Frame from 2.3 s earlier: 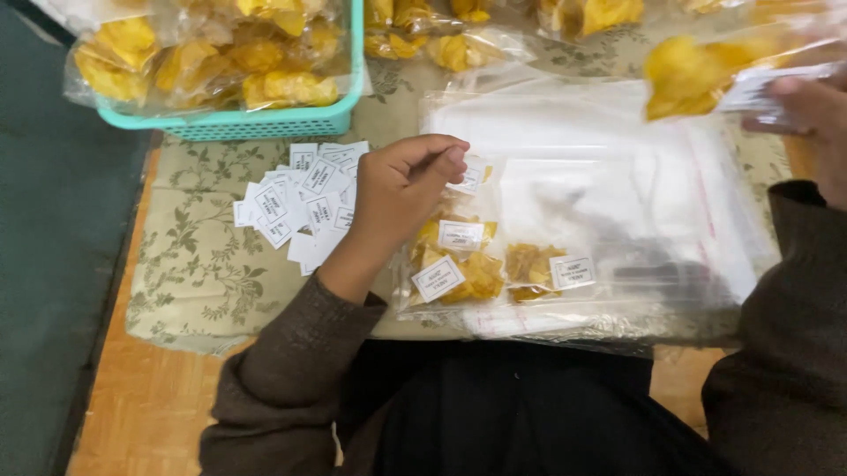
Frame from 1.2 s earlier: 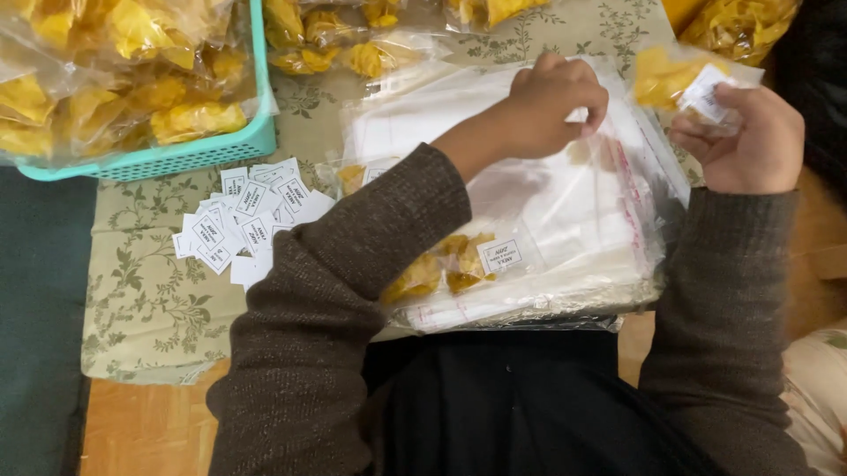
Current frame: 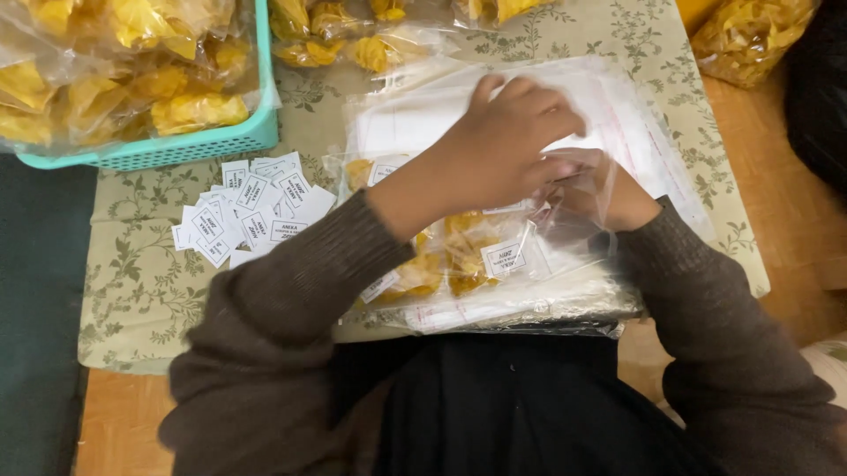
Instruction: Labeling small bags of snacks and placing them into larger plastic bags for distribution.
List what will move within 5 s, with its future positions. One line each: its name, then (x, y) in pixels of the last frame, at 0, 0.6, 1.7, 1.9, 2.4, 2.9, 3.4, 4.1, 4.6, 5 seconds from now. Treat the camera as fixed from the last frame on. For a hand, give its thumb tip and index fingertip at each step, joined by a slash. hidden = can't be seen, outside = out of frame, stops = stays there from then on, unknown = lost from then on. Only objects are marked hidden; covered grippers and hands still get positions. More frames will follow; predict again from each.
small bag of yellow chips: (510, 8) (510, 8) (510, 8) (510, 8) (510, 8) (505, 4) (447, 126) (429, 186) (414, 151) (364, 94)
left hand: (573, 170)/(589, 136) (486, 264)/(482, 184) (486, 257)/(502, 205) (484, 259)/(500, 206) (453, 220)/(461, 163) (379, 158)/(425, 157) (416, 202)/(441, 149) (445, 246)/(449, 159) (432, 203)/(421, 138) (395, 161)/(382, 116)
right hand: (538, 188)/(539, 167) (559, 225)/(515, 153) (563, 182)/(580, 205) (607, 161)/(589, 156) (569, 64)/(567, 65) (532, 24)/outside (475, 159)/(452, 147) (465, 16)/(468, 20) outside (313, 175)/(320, 187)

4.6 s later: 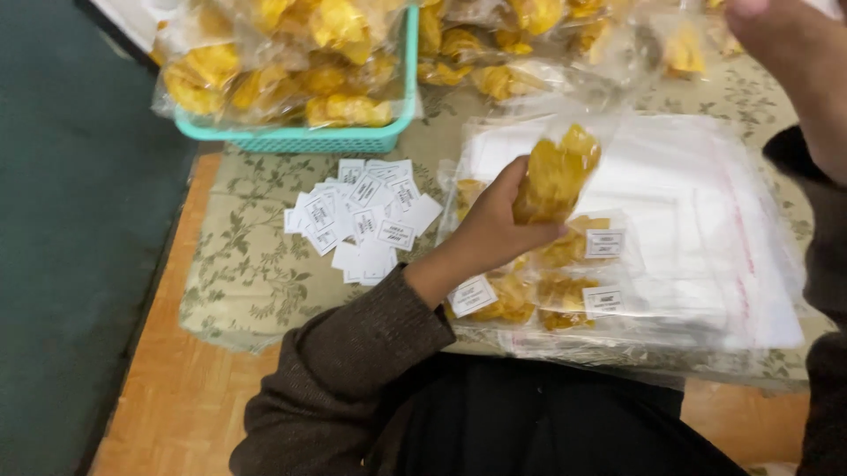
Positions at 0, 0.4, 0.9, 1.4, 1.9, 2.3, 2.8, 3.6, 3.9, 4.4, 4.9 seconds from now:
small bag of yellow chips: (559, 175) (517, 114) (535, 99) (541, 116) (530, 144) (542, 173) (557, 186) (550, 179) stops
white printed paper label: hidden hidden hidden hidden (611, 204) (684, 125) (613, 186) (603, 181) (611, 170) (612, 169) (595, 183)
left hand: (568, 226)/(554, 163) (533, 181)/(516, 137) (474, 191)/(469, 153) (517, 177)/(516, 139) (540, 182)/(535, 137) (556, 207)/(545, 147) (574, 230)/(557, 155) (575, 231)/(551, 147) (576, 227)/(549, 150) (577, 217)/(543, 145) (577, 217)/(547, 135)
right hand: (727, 7)/outside (436, 181)/(441, 194) (438, 163)/(438, 174) (430, 150)/(413, 152) (681, 212)/(632, 186) outside/(726, 120) (785, 152)/(645, 173) (789, 126)/(632, 169) (795, 131)/(639, 152) (804, 100)/(635, 166) (745, 117)/(605, 174)

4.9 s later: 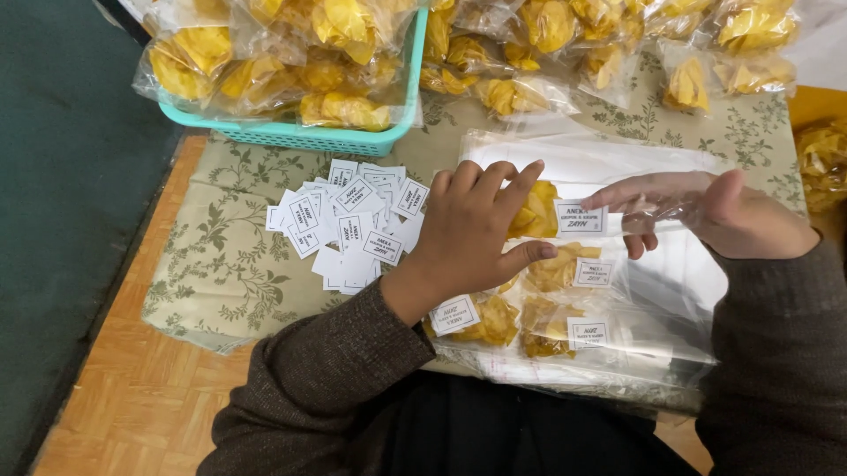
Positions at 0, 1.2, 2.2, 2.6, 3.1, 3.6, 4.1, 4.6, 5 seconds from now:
white printed paper label: (580, 218) (580, 199) (568, 210) (557, 220) (563, 211) stops
left hand: (559, 253)/(536, 164) (528, 215)/(515, 171) (536, 217)/(525, 161) (523, 218)/(521, 179) (523, 212)/(521, 173) (525, 211)/(524, 170) (526, 210)/(525, 168) (528, 211)/(525, 170) (530, 212)/(526, 176)
right hand: (734, 173)/(591, 208) (730, 130)/(590, 189) (709, 167)/(578, 201) (676, 216)/(569, 220) (713, 210)/(593, 204) (716, 206)/(588, 208) (738, 197)/(583, 217) (738, 178)/(584, 206) (743, 189)/(596, 202)

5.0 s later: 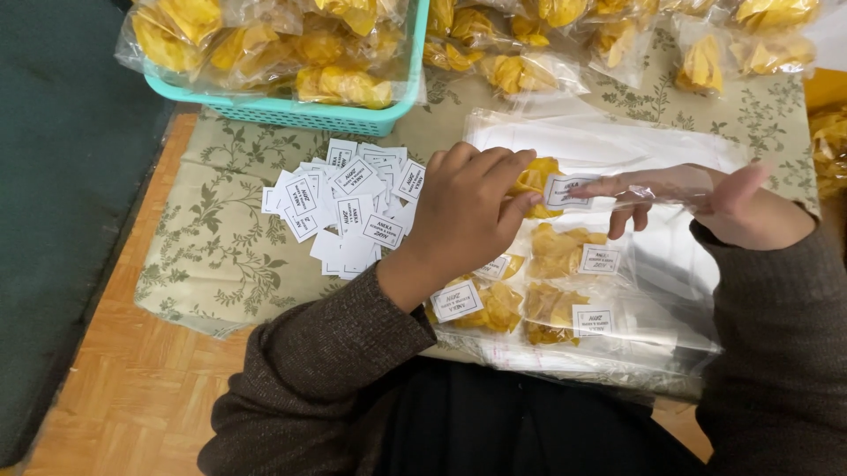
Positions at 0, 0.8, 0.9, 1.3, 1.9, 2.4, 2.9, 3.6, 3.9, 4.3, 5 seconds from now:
small bag of yellow chips: (541, 186) (547, 184) (547, 184) (552, 164) (545, 170) (545, 168) (545, 178) (535, 173) (538, 177) (541, 172) (560, 175)
white printed paper label: (570, 192) (584, 186) (585, 187) (611, 154) (582, 131) (563, 148) (570, 165) (554, 151) (551, 156) (554, 152) (576, 172)
left hand: (536, 195)/(533, 157) (548, 203)/(534, 150) (547, 203)/(533, 148) (537, 192)/(525, 131) (547, 196)/(541, 159) (541, 189)/(545, 147) (544, 192)/(549, 162) (540, 196)/(545, 145) (534, 192)/(546, 149) (554, 215)/(545, 146) (562, 236)/(548, 141)
right hand: (763, 172)/(604, 186) (740, 217)/(606, 186) (725, 209)/(602, 186) (646, 151)/(622, 138) (614, 88)/(579, 98) (577, 108)/(570, 124) (575, 129)/(562, 130) (564, 108)/(554, 105) (558, 109)/(550, 111) (572, 111)/(565, 123) (622, 87)/(616, 110)

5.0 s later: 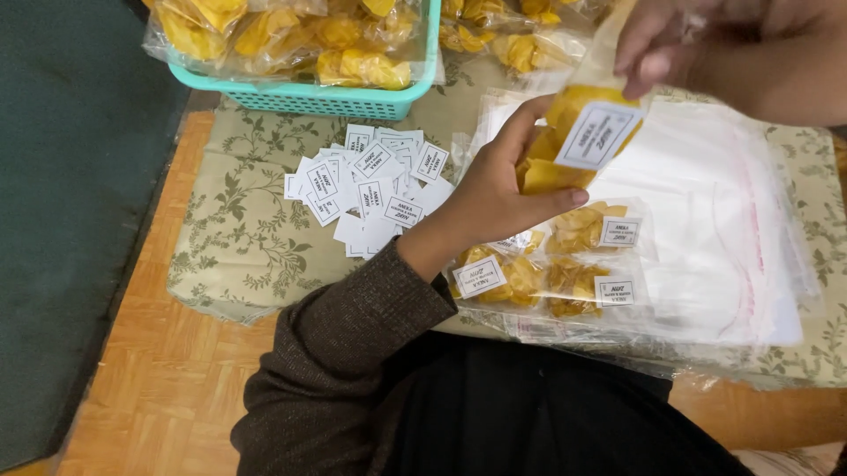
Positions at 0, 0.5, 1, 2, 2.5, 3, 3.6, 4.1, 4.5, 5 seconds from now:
small bag of yellow chips: (582, 139) (625, 122) (571, 146) (538, 165) (563, 169) (585, 162) (599, 191) outside (841, 169) (725, 245)
white printed paper label: (598, 135) (635, 108) (575, 142) (537, 161) (567, 173) (605, 156) (626, 200) outside outside (780, 239)
left hand: (587, 197)/(569, 105) (579, 177)/(539, 69) (572, 173)/(568, 115) (514, 114)/(541, 115) (548, 152)/(553, 127) (583, 191)/(582, 133) (586, 217)/(593, 162) (658, 190)/(659, 191) (691, 203)/(722, 229) (724, 182)/(732, 192)
right hand: (643, 47)/(637, 71) (672, 60)/(674, 62) outside (626, 76)/(661, 10) (566, 168)/(568, 119) (620, 135)/(616, 107) (618, 199)/(594, 153) outside outside (775, 228)/(752, 217)

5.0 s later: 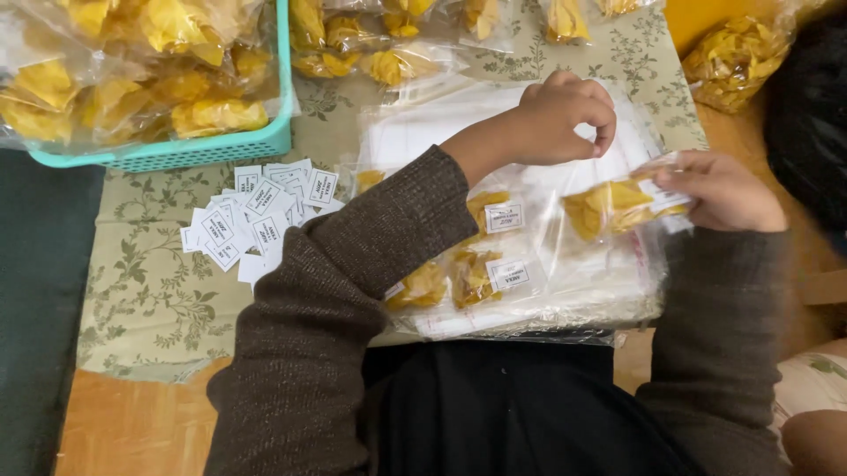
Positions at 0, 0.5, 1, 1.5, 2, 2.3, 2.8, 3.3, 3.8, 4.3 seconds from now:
small bag of yellow chips: (622, 205) (562, 184) (543, 180) (544, 158) (518, 179) (523, 177) (515, 175) (520, 182) stops
white printed paper label: (666, 189) (599, 183) (581, 187) (560, 182) (540, 177) (545, 174) (531, 172) (529, 180) (516, 180) (539, 177)
large clear plastic bag: (523, 235) (519, 230) (518, 223) (504, 222) (487, 229) (489, 229) (486, 227) (494, 231) (493, 229) (501, 230)
left hand: (592, 150)/(598, 157) (608, 166)/(622, 164) (612, 171)/(618, 175) (558, 173)/(548, 103) (505, 238)/(483, 156) (506, 242)/(487, 155) (506, 243)/(490, 149) (520, 253)/(509, 140) (522, 253)/(515, 139) (510, 234)/(487, 149)
right hand: (658, 180)/(640, 173) (602, 173)/(610, 167) (589, 198)/(575, 189) (562, 163)/(548, 142) (540, 174)/(553, 192) (547, 170)/(548, 170) (564, 208)/(525, 157) (547, 187)/(536, 169) (546, 186)/(522, 181) (558, 190)/(552, 177)

